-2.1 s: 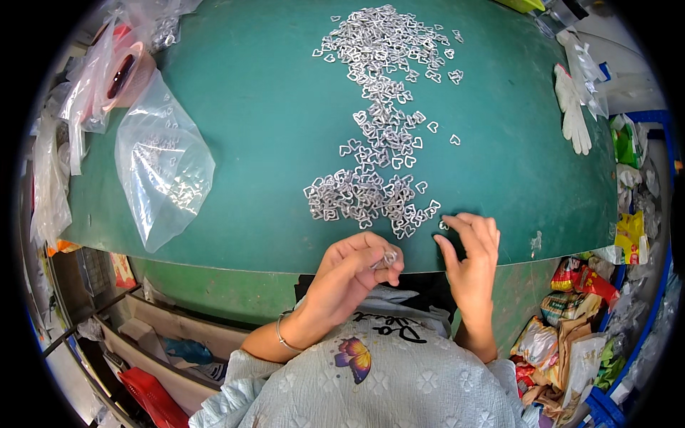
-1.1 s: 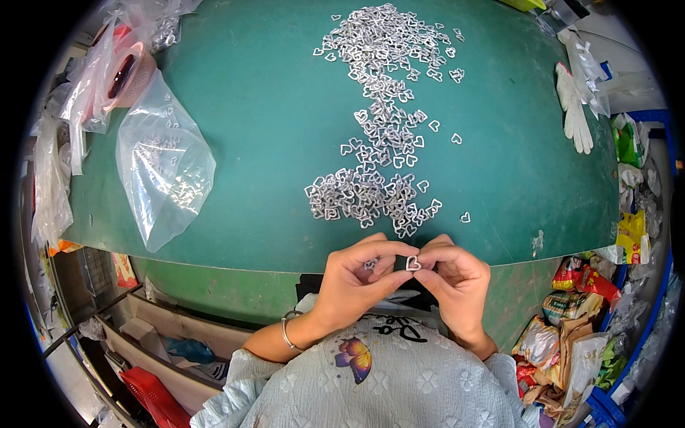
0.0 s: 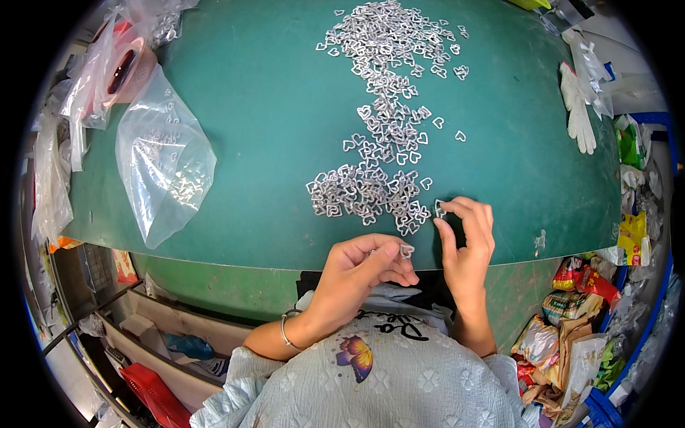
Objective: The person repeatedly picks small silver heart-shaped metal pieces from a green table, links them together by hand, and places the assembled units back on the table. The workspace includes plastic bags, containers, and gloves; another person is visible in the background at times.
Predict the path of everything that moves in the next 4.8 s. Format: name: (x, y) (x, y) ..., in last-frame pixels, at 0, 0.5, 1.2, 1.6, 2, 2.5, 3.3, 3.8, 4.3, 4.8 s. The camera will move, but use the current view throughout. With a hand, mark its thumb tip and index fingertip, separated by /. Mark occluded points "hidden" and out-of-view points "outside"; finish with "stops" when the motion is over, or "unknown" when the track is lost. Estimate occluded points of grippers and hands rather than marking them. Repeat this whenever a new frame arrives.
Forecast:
bunch of silver metal hearts: (375, 253) (378, 255) (377, 256) (375, 260) (385, 261) (379, 256) (374, 258) (380, 262) (373, 247) (374, 258)
silver metal heart: (440, 213) (435, 249) (421, 263) (421, 268) (415, 262) hidden hidden hidden hidden hidden
silver metal heart: (439, 203) (439, 203) (439, 203) (439, 203) (439, 203) (438, 204) (417, 253) (398, 258) hidden hidden
silver metal heart: hidden hidden hidden hidden hidden (425, 214) (425, 214) (425, 214) (420, 242) (412, 259)
left hand: (390, 245)/(407, 253) (386, 251)/(395, 254) (414, 280)/(413, 247) (412, 280)/(414, 255) (414, 272)/(419, 246) (380, 233)/(397, 246) (410, 270)/(416, 245) (389, 253)/(395, 262) (405, 260)/(405, 237) (408, 273)/(411, 248)
right hand: (440, 220)/(447, 206) (427, 262)/(441, 230) (422, 274)/(420, 250) (414, 280)/(418, 256) (410, 270)/(415, 249) (441, 214)/(449, 202) (426, 258)/(419, 258) (439, 228)/(443, 216) (428, 246)/(425, 239) (422, 257)/(413, 255)

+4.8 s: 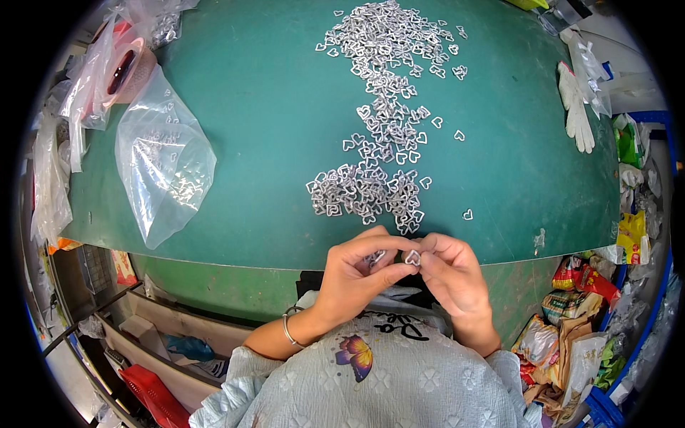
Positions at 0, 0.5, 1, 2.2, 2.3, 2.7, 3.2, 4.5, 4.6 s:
silver metal heart: (418, 215) (418, 215) (424, 221) (417, 257) (416, 259) (405, 257) hidden hidden hidden
silver metal heart: (413, 226) (413, 226) (413, 226) (413, 226) (413, 226) (413, 226) (413, 226) (422, 264) (423, 262)
left hand: (408, 272)/(411, 247) (404, 262)/(401, 262) (383, 239)/(403, 244) (415, 275)/(420, 247) (414, 274)/(419, 246) (400, 256)/(406, 247) (385, 236)/(397, 238) (416, 273)/(415, 255) (416, 274)/(415, 249)
right hand: (422, 256)/(413, 254) (420, 254)/(422, 247) (426, 225)/(432, 212) (424, 257)/(421, 260) (426, 257)/(423, 262) (428, 236)/(437, 219) (421, 227)/(428, 221) (423, 266)/(423, 252) (425, 264)/(428, 252)

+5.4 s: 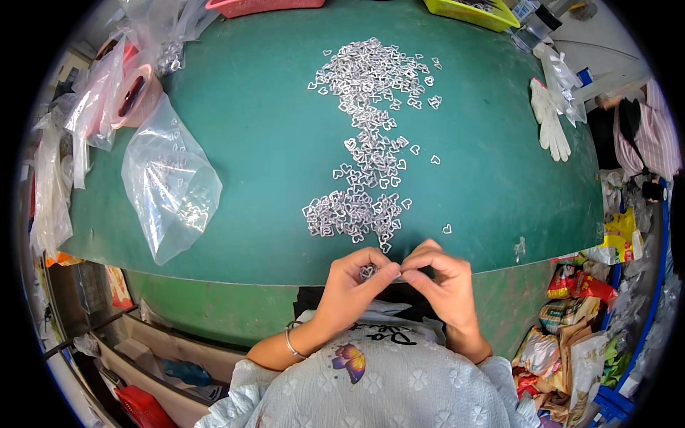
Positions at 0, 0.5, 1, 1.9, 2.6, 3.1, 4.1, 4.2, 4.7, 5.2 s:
bunch of silver metal hearts: (367, 272) (373, 279) (366, 273) (364, 275) (369, 276) hidden hidden hidden hidden (395, 255)
silver metal heart: (407, 203) (411, 206) (395, 269) (403, 279) (408, 273) (425, 256) (429, 249) (429, 250) (425, 246) (429, 250)
left hand: (395, 269)/(391, 273) (381, 258)/(390, 262) (398, 282)/(401, 260) (405, 290)/(402, 268) (395, 272)/(401, 279) (415, 264)/(422, 254) (422, 263)/(425, 244) (425, 262)/(428, 245) stops
right hand: (404, 273)/(406, 267) (413, 211)/(418, 201) (399, 270)/(402, 249) (405, 281)/(407, 277) (407, 277)/(409, 265) (448, 238)/(458, 227) (450, 234)/(462, 224) (450, 235)/(462, 225) (464, 242)/(475, 229) (456, 237)/(464, 228)

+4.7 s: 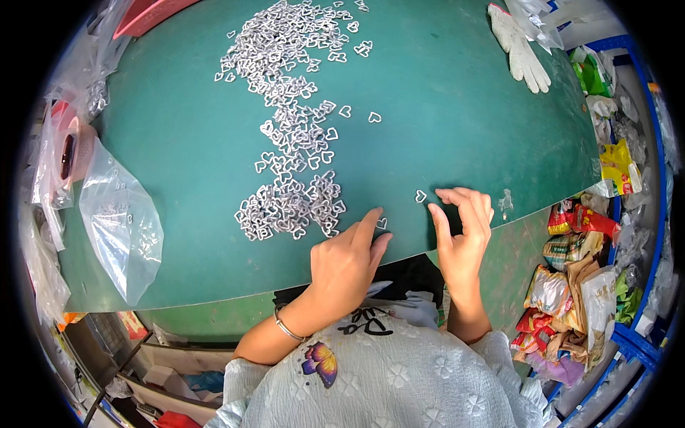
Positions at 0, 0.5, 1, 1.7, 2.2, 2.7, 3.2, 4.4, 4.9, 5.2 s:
bunch of silver metal hearts: hidden (340, 248) (354, 247) (317, 222) (315, 180) hidden hidden (198, 17) (211, 95) (221, 133)
silver metal heart: (382, 224) (381, 234) (360, 236) hidden hidden hidden hidden hidden hidden hidden
silver metal heart: (421, 196) (421, 196) (419, 203) (402, 163) hidden hidden hidden hidden hidden hidden
silver metal heart: (374, 118) (374, 118) (374, 118) (374, 118) (376, 121) (364, 22) outside outside outside outside
left hand: (384, 237)/(381, 218) (381, 243)/(379, 225) (346, 229)/(365, 227) (322, 196)/(340, 192) (327, 142)/(343, 137) (307, 99)/(320, 101) (263, 94)/(274, 92) outside (224, 30)/(240, 30) (233, 105)/(236, 98)
right hand: (432, 209)/(442, 192) (420, 204)/(428, 193) (425, 209)/(424, 190) (409, 162)/(399, 151) (383, 129)/(385, 119) (371, 29)/(374, 32) outside outside outside outside

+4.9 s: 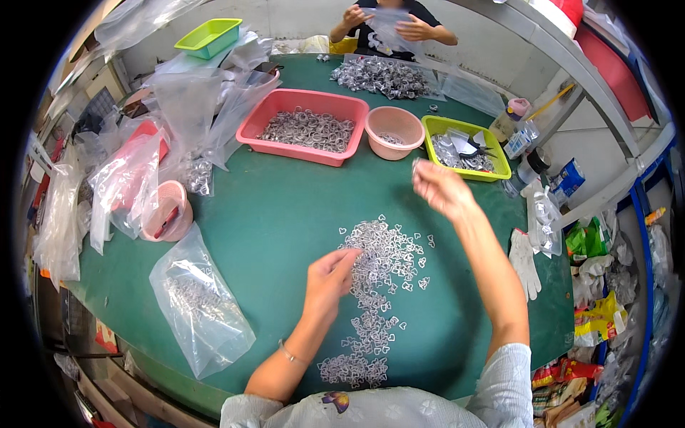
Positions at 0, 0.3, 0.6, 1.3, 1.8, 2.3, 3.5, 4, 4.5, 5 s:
bunch of silver metal hearts: (330, 291) (322, 310) (318, 313) (324, 311) (318, 312) (335, 325) hidden (384, 398) (383, 398) (384, 386)
silver metal heart: (415, 164) (421, 114) (417, 108) hidden hidden hidden hidden hidden hidden hidden
silver metal heart: hidden hidden hidden (418, 284) (418, 284) (420, 289) (420, 398) (420, 398) (420, 397) (415, 383)
left hand: (355, 254)/(360, 253) (336, 295)/(337, 289) (327, 297)/(328, 291) (332, 294)/(335, 290) (324, 295)/(327, 287) (333, 304)/(340, 295) (407, 396)/(417, 392) (408, 397)/(415, 394) (409, 397)/(415, 392) (406, 382)/(414, 379)
right hand: (420, 167)/(416, 164) (422, 111)/(421, 109) (416, 106)/(416, 104) (415, 94)/(414, 94) (421, 129)/(422, 127) (420, 292)/(424, 285) (423, 398)/(426, 396) (418, 396)/(427, 393) (420, 396)/(426, 391) (416, 384)/(422, 382)

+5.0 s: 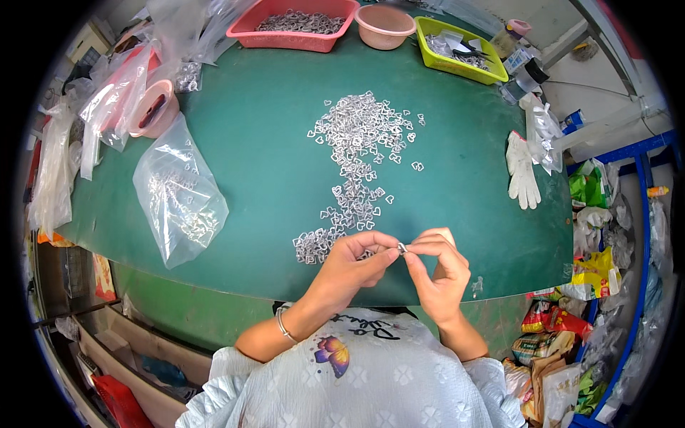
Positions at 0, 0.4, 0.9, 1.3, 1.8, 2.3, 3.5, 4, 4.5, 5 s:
bunch of silver metal hearts: (366, 254) (370, 246) (368, 239) (366, 228) (372, 235) (368, 235) (366, 220) (373, 245) (378, 248) (371, 239)
silver metal heart: (415, 165) (415, 165) (418, 180) (406, 219) (409, 224) (405, 226) hidden hidden hidden hidden
silver metal heart: (420, 167) (420, 167) (420, 167) (420, 167) (420, 167) (420, 167) (400, 213) (408, 239) stops
left hand: (393, 250)/(402, 249) (375, 225)/(388, 232) (381, 215)/(391, 212) (396, 228)/(400, 219) (398, 230)/(403, 231) (397, 234)/(398, 230) (392, 216)/(394, 215) (397, 241)/(402, 244) (402, 245)/(407, 249) (396, 231)/(401, 240)
right hand: (404, 255)/(411, 250) (417, 208)/(417, 202) (418, 187)/(416, 183) (408, 226)/(412, 204) (409, 236)/(415, 221) (406, 237)/(408, 227) (405, 218)/(399, 204) (413, 240)/(409, 228) (408, 247)/(408, 227) (407, 244)/(406, 224)

